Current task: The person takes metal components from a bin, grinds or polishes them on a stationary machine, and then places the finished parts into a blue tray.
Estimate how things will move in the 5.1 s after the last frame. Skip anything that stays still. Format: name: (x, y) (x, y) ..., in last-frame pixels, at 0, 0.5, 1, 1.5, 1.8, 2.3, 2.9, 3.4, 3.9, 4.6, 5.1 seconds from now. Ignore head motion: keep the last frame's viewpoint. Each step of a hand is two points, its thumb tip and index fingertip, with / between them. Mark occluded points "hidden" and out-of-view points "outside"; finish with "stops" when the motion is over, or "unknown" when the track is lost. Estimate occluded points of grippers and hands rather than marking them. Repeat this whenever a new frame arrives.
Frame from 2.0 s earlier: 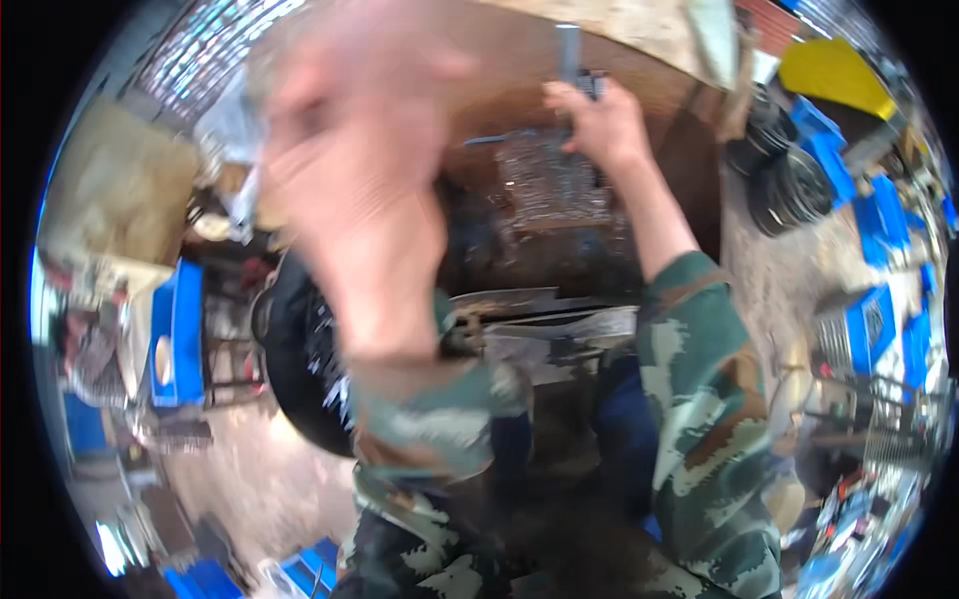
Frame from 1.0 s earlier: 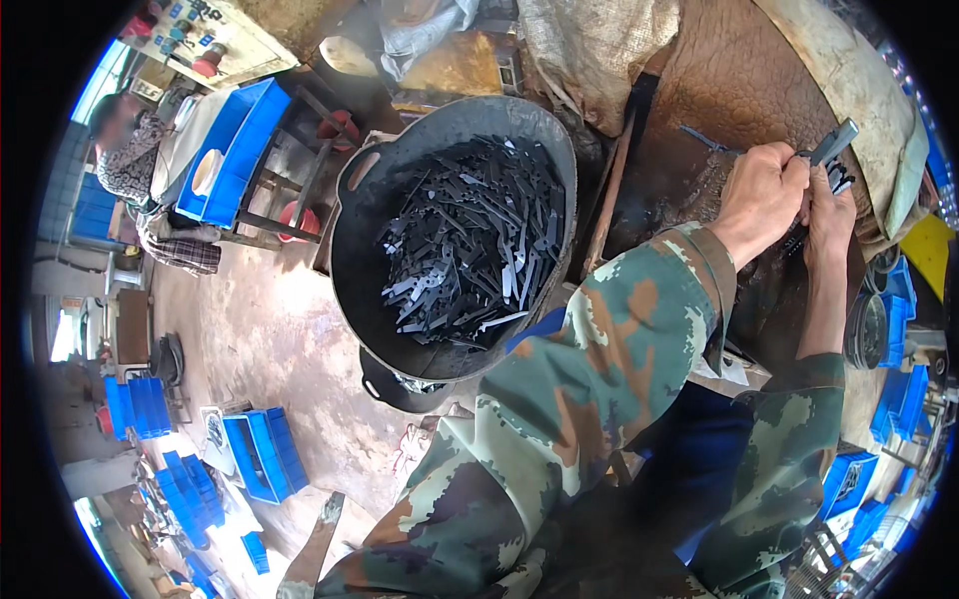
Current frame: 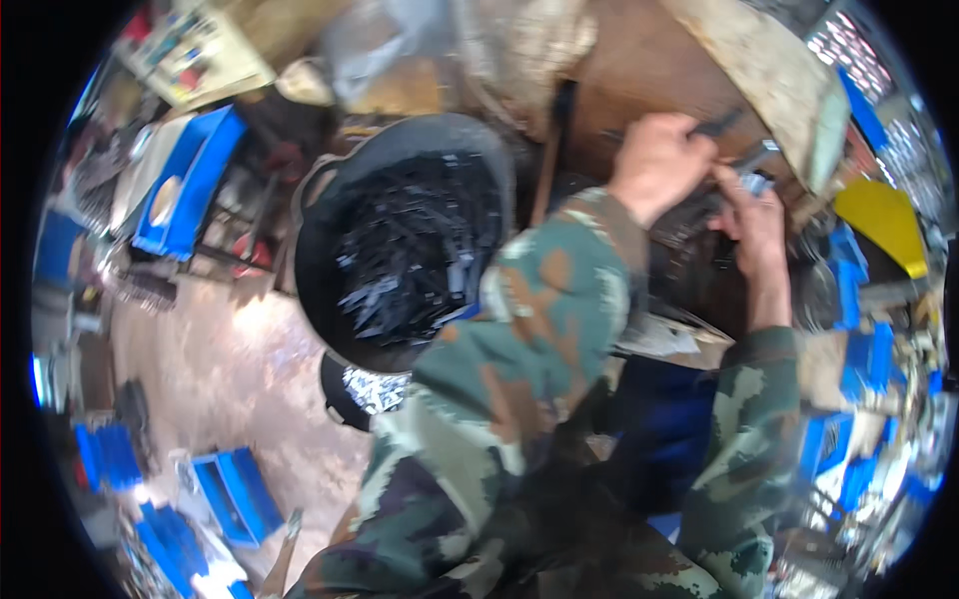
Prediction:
bundle of dark metal blanks: (755, 186) (749, 231) (739, 276) (742, 266) (746, 249) (740, 270) (752, 285) (666, 357) (725, 274) (750, 146) (726, 197)
metal clamp fixture with lever handle: (734, 171) (665, 327) (677, 323) (677, 323) (677, 323) (677, 323) (677, 323) (668, 329) (715, 250) (713, 155) (716, 162)
flat metal plier blank: (625, 135) (625, 135) (625, 135) (717, 210) (715, 219) (713, 243) (747, 259) hidden hidden hidden hidden
flat metal plier blank: (707, 130) (687, 163) (642, 213) (725, 199) (722, 207) (644, 216) (653, 226) (638, 217) (653, 176) (614, 137) (626, 146)
left hand: (704, 144)/(697, 145) (670, 173)/(658, 180) (626, 216)/(615, 216) (694, 204)/(692, 218) (704, 212)/(698, 226) (618, 212)/(626, 213) (631, 208)/(628, 205) (612, 189)/(600, 187) (635, 141)/(627, 135) (689, 157)/(682, 158) (435, 214)/(430, 203)
right hand: (719, 172)/(715, 176) (661, 352)/(657, 325) (714, 267)/(709, 266) (738, 227)/(725, 219) (736, 221)/(724, 219) (747, 232)/(729, 240) (756, 250)/(749, 258) (658, 359)/(654, 335) (687, 263)/(696, 247) (721, 132)/(716, 127) (713, 124)/(710, 129)

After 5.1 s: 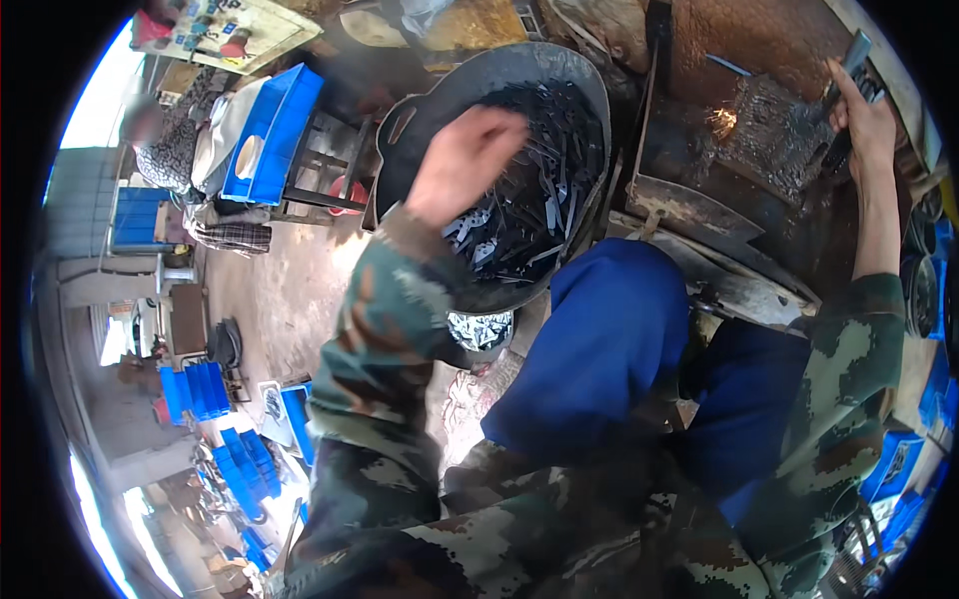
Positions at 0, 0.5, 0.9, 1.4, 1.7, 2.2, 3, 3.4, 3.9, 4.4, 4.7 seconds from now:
bundle of dark metal blanks: (839, 147) (829, 142) (827, 141) (821, 135) (825, 137) (831, 145) stops
metal clamp fixture with lever handle: (826, 102) (818, 99) (817, 95) (810, 89) (815, 91) stops
left hand: (512, 145)/(508, 133) (466, 276)/(438, 226) (478, 281)/(448, 226) (486, 279)/(461, 229) (482, 275)/(465, 226) (489, 275)/(472, 231) (479, 263)/(475, 246) (433, 246)/(433, 242) (461, 165)/(492, 146) (464, 215)/(453, 211) (465, 223)/(462, 225)

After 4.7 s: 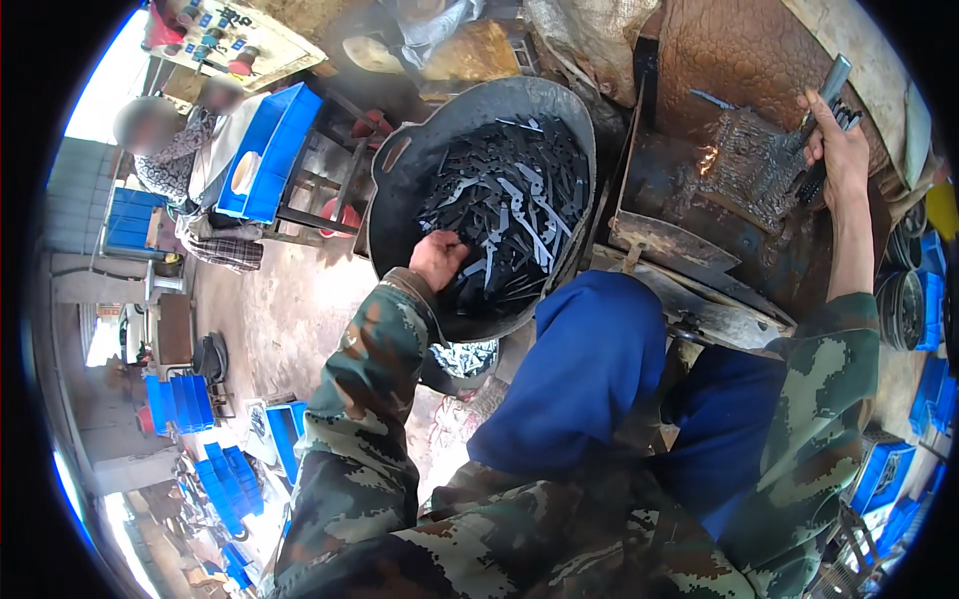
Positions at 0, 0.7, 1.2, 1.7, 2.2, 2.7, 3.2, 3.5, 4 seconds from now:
bundle of dark metal blanks: (814, 178) (816, 178) (811, 179) (809, 176) hidden hidden hidden hidden (859, 169)
metal clamp fixture with lever handle: (806, 127) (808, 127) (808, 126) (807, 127) (814, 114) (821, 120) (830, 114) (832, 110) (830, 148)
flat metal plier blank: hidden (511, 204) (494, 198) (517, 155) (857, 115) (827, 132) (840, 128) (841, 123) (811, 108)
flat metal plier blank: (454, 246) (501, 210) (485, 203) (509, 159) (846, 109) (820, 129) (832, 126) (832, 121) (804, 111)
left hand: (463, 249)/(460, 251) (512, 218)/(496, 208) (489, 213)/(478, 194) (510, 184)/(521, 174) (834, 121)/(845, 139) (809, 144)/(805, 142) (819, 149)/(808, 140) (825, 144)/(812, 138) (807, 137)/(795, 139)
right hand: (810, 93)/(800, 98) (810, 95)/(801, 101) (810, 95)/(801, 101) (805, 94)/(798, 104) (824, 115)/(816, 106) (828, 109)/(820, 107) (836, 111)/(830, 107) (836, 111)/(830, 107) (830, 158)/(825, 158)

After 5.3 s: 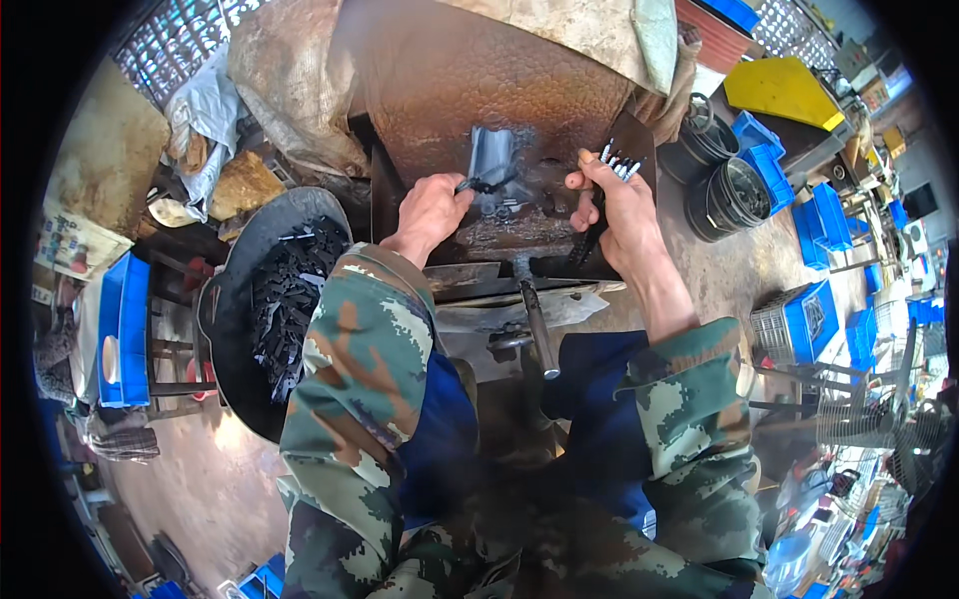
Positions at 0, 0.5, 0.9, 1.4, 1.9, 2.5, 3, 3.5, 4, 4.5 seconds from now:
bundle of dark metal blanks: (602, 202) (581, 170) (581, 211) (599, 209) (586, 217) (546, 314) (557, 142) (540, 142) (536, 144) (534, 136)
metal clamp fixture with lever handle: (529, 299) (529, 299) (529, 299) (529, 299) (529, 299) (520, 300) (517, 160) (513, 113) stops
flat metal plier blank: (502, 207) (531, 171) (549, 183) (595, 181) hidden hidden hidden hidden hidden hidden
flat metal plier blank: (477, 186) (521, 152) (474, 172) (490, 205) (429, 135) stops
flat metal plier blank: (466, 184) (503, 157) (462, 174) (468, 204) (441, 171) (430, 169) (434, 135) (454, 135) (462, 131) (447, 123)
left hand: (467, 194)/(464, 193) (518, 169)/(527, 183) (463, 192)/(470, 197) (467, 211)/(471, 203) (440, 183)/(434, 177) (434, 178)/(431, 179) (439, 145)/(446, 151) (458, 143)/(467, 151) (470, 136)/(491, 142) (448, 122)/(475, 119)
right hand: (583, 158)/(580, 163) (551, 153)/(551, 158) (576, 151)/(568, 162) (629, 147)/(613, 155) (554, 226)/(555, 228) (556, 326)/(531, 300) (516, 142)/(523, 138) (508, 90)/(518, 92) (553, 101)/(546, 102) (526, 96)/(536, 94)

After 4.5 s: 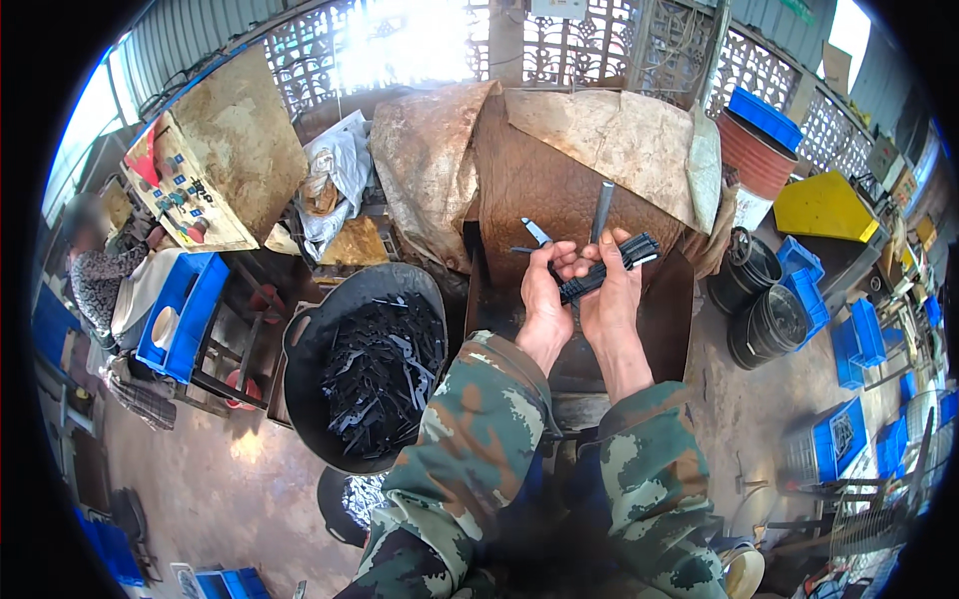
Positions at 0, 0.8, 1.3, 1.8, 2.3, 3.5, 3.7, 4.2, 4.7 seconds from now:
bundle of dark metal blanks: (608, 268) (591, 285) (592, 280) (695, 353) (751, 582) (726, 582) (726, 588) outside outside
flat metal plier blank: (545, 246) (574, 263) (562, 238) (627, 274) (642, 274) (620, 265) (614, 257) (587, 243) hidden
left hand: (546, 246)/(566, 247) (601, 271)/(597, 264) (589, 245)/(588, 240) (655, 293)/(654, 288) (637, 281)/(642, 289) (611, 272)/(616, 277) (607, 268)/(612, 270) (581, 249)/(586, 250) (565, 240)/(572, 241)
right hand: (607, 237)/(614, 235) (575, 314)/(568, 293) (608, 307)/(600, 314) (714, 393)/(718, 401) (758, 598)/outside (735, 592)/outside (725, 598)/outside outside outside

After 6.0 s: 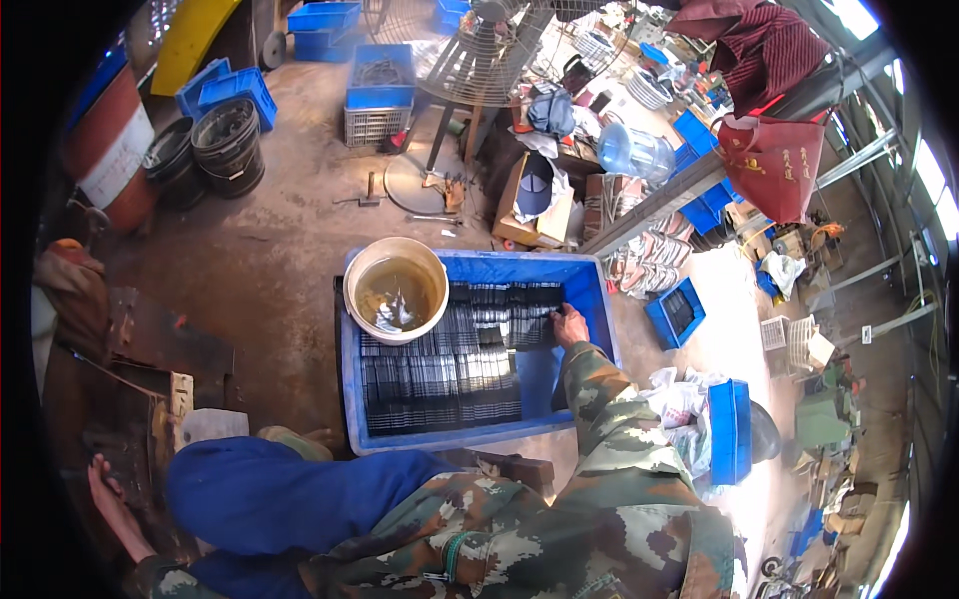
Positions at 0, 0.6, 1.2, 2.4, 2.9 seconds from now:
left hand: (94, 467)/(95, 456) (91, 464)/(93, 457) (96, 488)/(98, 488) unknown
right hand: (551, 311)/(562, 303) (553, 316)/(562, 301) (492, 244)/(490, 229) unknown

